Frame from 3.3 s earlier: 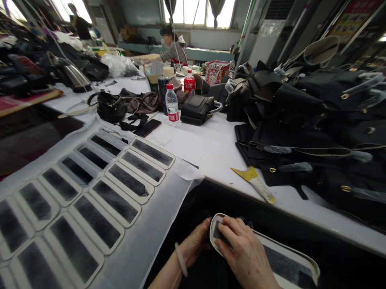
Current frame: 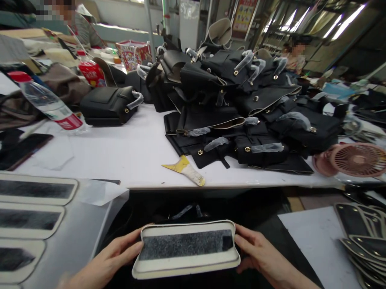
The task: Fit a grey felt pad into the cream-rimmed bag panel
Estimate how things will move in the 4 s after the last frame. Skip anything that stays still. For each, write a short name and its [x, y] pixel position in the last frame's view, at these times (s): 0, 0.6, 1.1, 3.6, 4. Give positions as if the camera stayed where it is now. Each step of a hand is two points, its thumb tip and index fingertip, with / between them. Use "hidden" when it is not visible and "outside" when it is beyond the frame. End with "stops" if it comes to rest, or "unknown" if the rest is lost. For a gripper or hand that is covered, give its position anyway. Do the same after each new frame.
left hand: [145, 241]/[156, 228] [148, 234]/[156, 220] [164, 236]/[169, 216] [217, 234]/[219, 228] [218, 243]/[216, 234]

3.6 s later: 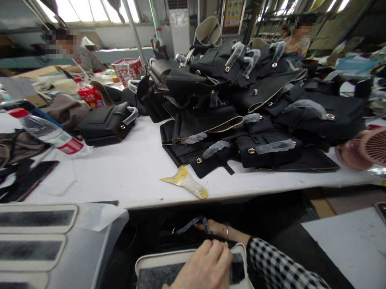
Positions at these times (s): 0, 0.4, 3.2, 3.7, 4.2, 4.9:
black bag with cream-rimmed grey felt panel: [190, 273] [191, 275] [187, 284] [178, 281] [174, 288] [192, 281]
left hand: [224, 258]/[227, 249] [227, 270]/[224, 258] [165, 240]/[165, 254] [165, 240]/[164, 253] unknown

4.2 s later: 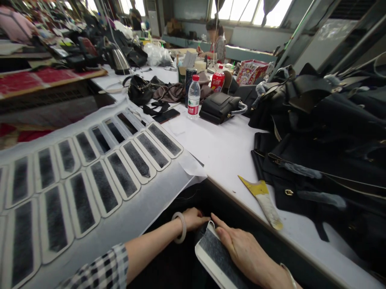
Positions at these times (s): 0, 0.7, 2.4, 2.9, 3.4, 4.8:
black bag with cream-rimmed grey felt panel: [228, 267] [245, 282] [238, 271] [241, 271] [233, 266] [250, 281]
right hand: [219, 229]/[211, 216] outside/[264, 270] unknown

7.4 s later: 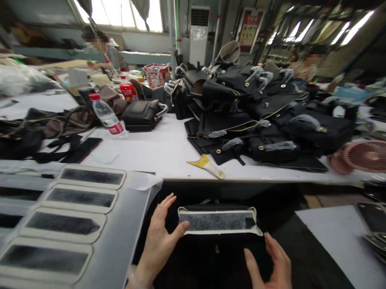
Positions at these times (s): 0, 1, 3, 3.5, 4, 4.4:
yellow scraper tool with taped handle: [207, 165] [207, 165] hidden [257, 217] [276, 258] [267, 256]
left hand: [185, 217]/[176, 197] [215, 211]/[223, 202] [254, 235]/[270, 242] [255, 235]/[270, 239] [254, 236]/[272, 232] [254, 236]/[272, 229]
right hand: [247, 249]/[266, 234] [236, 183]/[235, 179] unknown

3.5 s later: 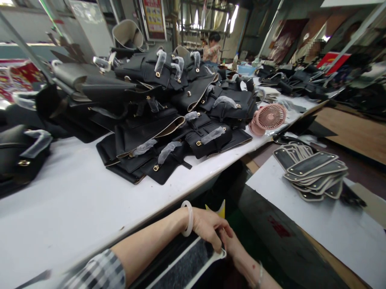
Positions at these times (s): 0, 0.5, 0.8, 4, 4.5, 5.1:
black bag with cream-rimmed grey felt panel: [184, 267] [183, 267] [183, 266] [173, 281] [178, 273] [180, 279]
yellow scraper tool with taped handle: [221, 214] [245, 271] [237, 270] [231, 249] [217, 222] [229, 221]
left hand: [219, 260]/[235, 241] [219, 263]/[234, 230] [219, 261]/[234, 226] [209, 227]/[214, 222] [210, 226]/[214, 233] [205, 229]/[206, 242]
right hand: [212, 224]/[213, 231] [243, 269]/[248, 282] [236, 260]/[238, 275] [222, 240]/[215, 226] [204, 220]/[199, 236] [221, 222]/[225, 227]

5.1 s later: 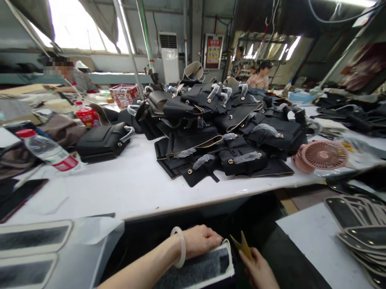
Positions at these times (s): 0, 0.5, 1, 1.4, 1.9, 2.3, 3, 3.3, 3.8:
yellow scraper tool with taped handle: [246, 250] [238, 243] [239, 238] [240, 238] [240, 243] [241, 247] [239, 264] [244, 273] [246, 250]
left hand: [221, 240]/[219, 254] [220, 240]/[218, 219] [219, 237]/[222, 216] [221, 237]/[229, 227] [222, 238]/[230, 227] [223, 240]/[232, 230] [227, 245]/[236, 241] [221, 238]/[226, 239] [219, 242]/[223, 237]
right hand: [237, 245]/[240, 255] [233, 236]/[240, 240] [222, 220]/[233, 227] [221, 223]/[232, 226] [222, 225]/[233, 230] [224, 228]/[233, 233] [228, 238]/[232, 246] [235, 246]/[233, 251] [249, 236]/[232, 235]

